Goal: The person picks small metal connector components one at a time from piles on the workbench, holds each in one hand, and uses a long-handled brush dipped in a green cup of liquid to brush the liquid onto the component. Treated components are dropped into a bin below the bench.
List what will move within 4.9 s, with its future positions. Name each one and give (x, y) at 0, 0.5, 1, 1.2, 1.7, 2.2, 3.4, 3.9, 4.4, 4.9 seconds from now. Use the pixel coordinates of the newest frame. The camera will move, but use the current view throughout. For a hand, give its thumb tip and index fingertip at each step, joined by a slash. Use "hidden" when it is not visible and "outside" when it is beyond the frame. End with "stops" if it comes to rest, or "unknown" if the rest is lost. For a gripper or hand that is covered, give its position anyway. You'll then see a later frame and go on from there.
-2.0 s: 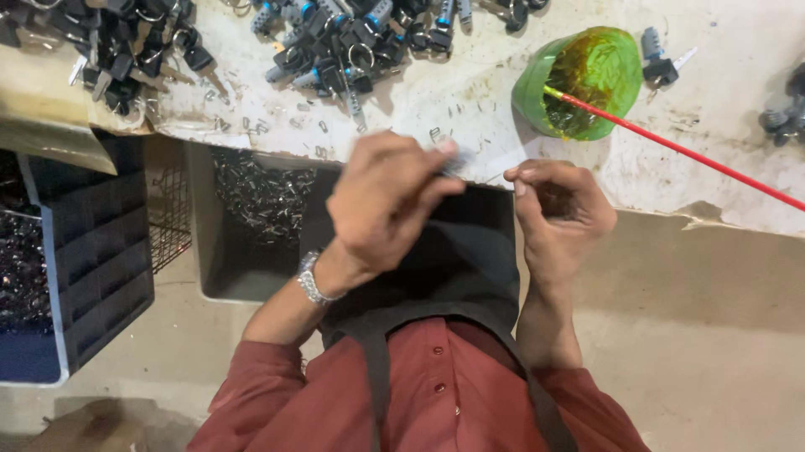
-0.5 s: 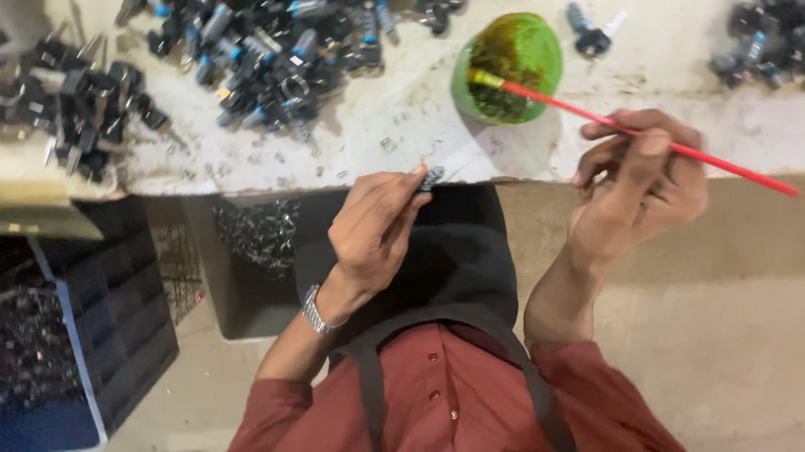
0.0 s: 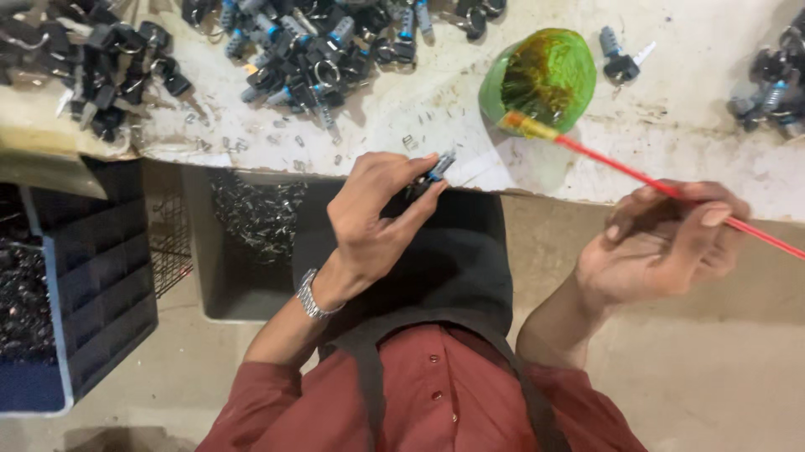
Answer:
long red-handled brush: (660, 187) (624, 195) (613, 150) (613, 150) (613, 150) (613, 150) (634, 186) (623, 201) (617, 136) (617, 136)
small lock cylinder with black key: (320, 103) (320, 103) (320, 103) (320, 103) (277, 139) (459, 202) (439, 179) (446, 181) hidden hidden
small lock cylinder with black key: hidden hidden hidden hidden (358, 122) (358, 122) (358, 122) (358, 122) (358, 122) (345, 170)
left hand: (440, 184)/(427, 158) (447, 184)/(435, 161) (324, 163)/(301, 152) (329, 119)/(302, 113) (287, 153)/(298, 122) (454, 219)/(446, 188) (444, 192)/(430, 164) (445, 196)/(432, 171) (339, 206)/(357, 187) (368, 179)/(348, 161)
right hand: (734, 213)/(687, 201) (698, 225)/(662, 207) (555, 168)/(548, 176) (445, 205)/(471, 158) (490, 202)/(495, 196) (472, 194)/(485, 190) (713, 206)/(676, 194) (701, 217)/(666, 204) (547, 164)/(541, 169) (451, 169)/(459, 136)

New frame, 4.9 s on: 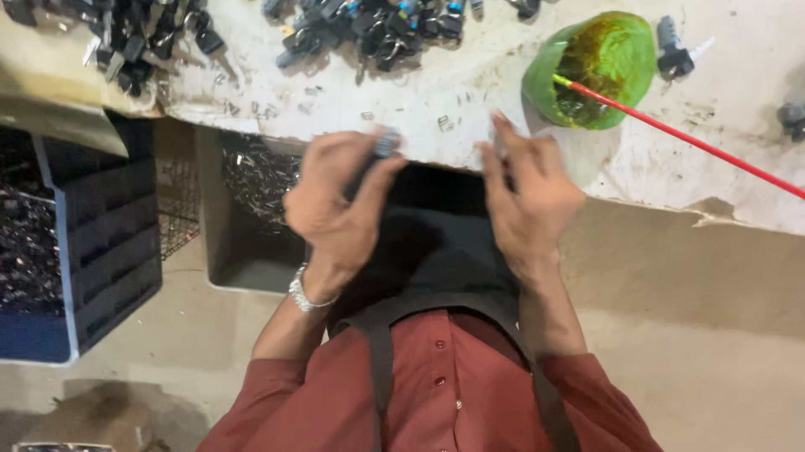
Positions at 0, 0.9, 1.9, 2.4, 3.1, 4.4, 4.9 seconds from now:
long red-handled brush: (682, 136) (682, 136) (658, 197) (662, 150) (695, 141) stops
small lock cylinder with black key: (382, 146) (474, 190) (487, 165) (357, 170) hidden hidden hidden
small lock cylinder with black key: hidden hidden hidden hidden (343, 67) (494, 178) (492, 185)
left hand: (401, 158)/(385, 137) (474, 198)/(466, 180) (483, 176)/(476, 153) (365, 183)/(358, 163) (375, 57)/(352, 21) (475, 207)/(481, 194) (484, 203)/(489, 177)
right hand: (483, 154)/(498, 121) (627, 175)/(630, 170) (699, 212)/(674, 200) (699, 184)/(679, 166) (477, 146)/(488, 103) (510, 179)/(527, 170) (504, 187)/(517, 185)

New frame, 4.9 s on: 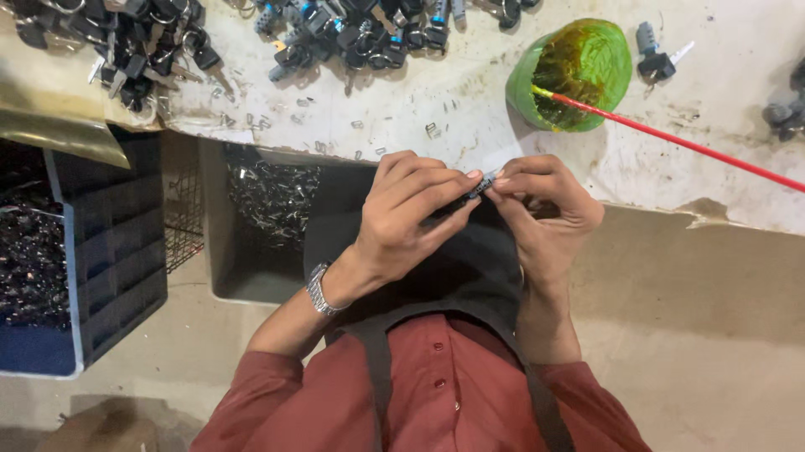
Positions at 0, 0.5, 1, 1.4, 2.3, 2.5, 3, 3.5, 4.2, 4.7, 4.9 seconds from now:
long red-handled brush: (673, 138) (673, 138) (673, 138) (711, 165) (665, 200) (666, 153) (669, 139) stops
small lock cylinder with black key: (481, 186) (485, 192) (487, 197) (476, 202) (475, 171) (387, 181) hidden hidden hidden hidden hidden
small lock cylinder with black key: hidden hidden hidden hidden hidden hidden hidden (372, 67) (395, 118) (477, 190) (487, 190)
left hand: (473, 203)/(474, 177) (477, 210)/(476, 182) (474, 215)/(475, 188) (476, 215)/(469, 188) (477, 190)/(465, 161) (390, 190)/(380, 170) (392, 80)/(384, 55) (394, 95)/(388, 61) (401, 133)/(389, 112) (473, 202)/(468, 182) (473, 206)/(475, 187)
right hand: (494, 189)/(505, 187) (500, 187)/(511, 186) (520, 180)/(543, 184) (761, 187)/(721, 170) (729, 230)/(690, 214) (733, 199)/(686, 187) (486, 175)/(494, 154) (472, 149)/(476, 134) (489, 151)/(493, 141) (493, 189)/(508, 186) (494, 190)/(516, 188)

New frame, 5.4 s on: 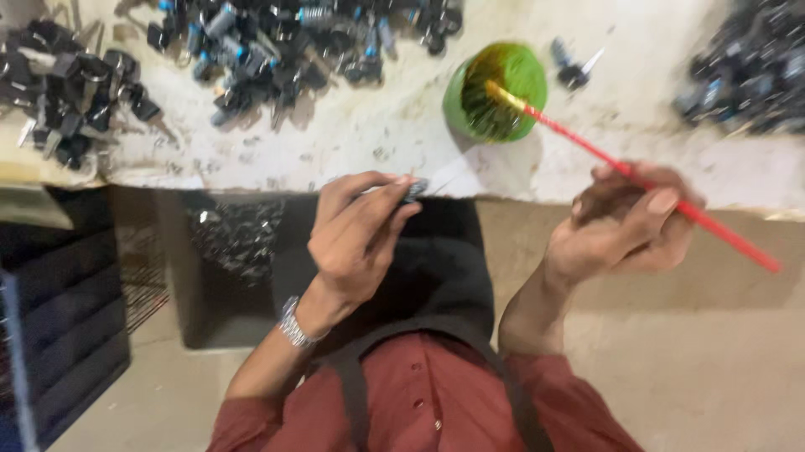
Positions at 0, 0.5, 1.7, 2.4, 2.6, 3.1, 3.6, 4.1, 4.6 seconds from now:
long red-handled brush: (633, 176) (599, 187) (588, 141) (588, 141) (588, 141) (614, 167) (602, 191) (630, 174) (587, 126)
small lock cylinder with black key: hidden hidden (354, 97) (440, 208) (444, 201) (414, 200) (413, 185) (385, 194) hidden
left hand: (417, 204)/(405, 179) (417, 192)/(406, 167) (359, 108)/(341, 88) (437, 224)/(424, 202) (433, 222)/(427, 204) (416, 213)/(404, 190) (419, 201)/(404, 176) (383, 207)/(363, 183) (309, 126)/(307, 93)
right hand: (661, 189)/(628, 171) (673, 209)/(631, 193) (405, 203)/(416, 155) (458, 198)/(464, 193) (458, 200)/(473, 197) (637, 173)/(613, 158) (675, 213)/(636, 192) (677, 213)/(649, 183) (446, 181)/(448, 173)

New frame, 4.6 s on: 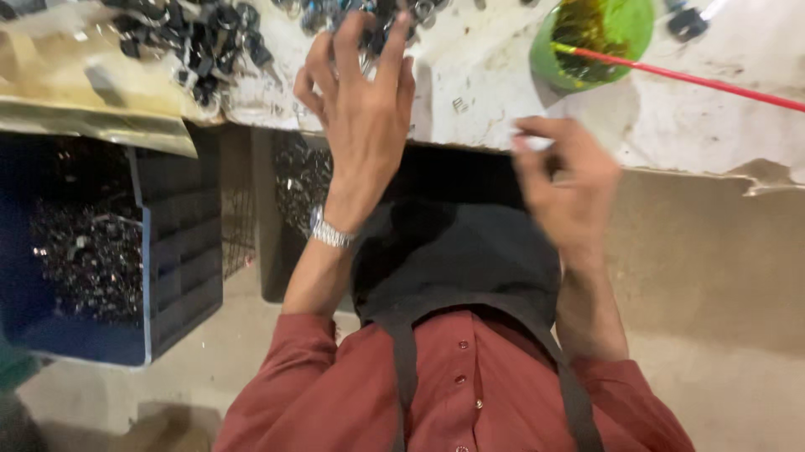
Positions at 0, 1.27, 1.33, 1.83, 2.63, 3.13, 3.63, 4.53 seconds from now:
small lock cylinder with black key: hidden (370, 42) (368, 31) (365, 37) (360, 45) (379, 64) (387, 66) (527, 187)
left hand: (398, 74)/(401, 36) (386, 47)/(372, 14) (383, 30)/outside unknown
right hand: (531, 133)/(534, 124) (546, 110)/(550, 87) (553, 86)/(558, 64) unknown

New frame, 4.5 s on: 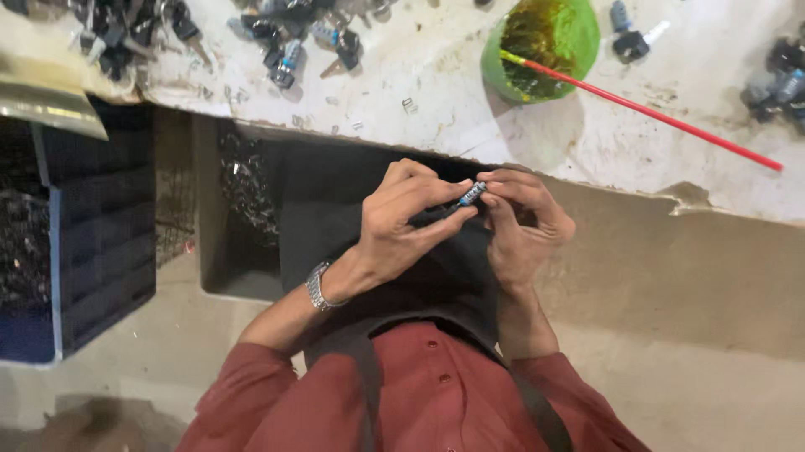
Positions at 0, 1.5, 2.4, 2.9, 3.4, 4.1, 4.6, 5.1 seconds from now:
long red-handled brush: (642, 110) (605, 182) (575, 72) (609, 98) stops
small lock cylinder with black key: (469, 196) (415, 148) hidden hidden hidden hidden hidden hidden
left hand: (469, 210)/(462, 182) (426, 165)/(408, 126) (291, 256)/(280, 250) (293, 305)/(282, 301) (314, 287)/(308, 277) (294, 193)/(298, 193) (298, 170)/(302, 171) (331, 163)/(341, 171)
right hand: (488, 189)/(495, 188) (665, 213)/(634, 197) (548, 91)/(549, 68) (535, 111)/(535, 97) (539, 112)/(534, 99) (492, 121)/(487, 110) (494, 112)/(497, 104) (503, 108)/(511, 104)

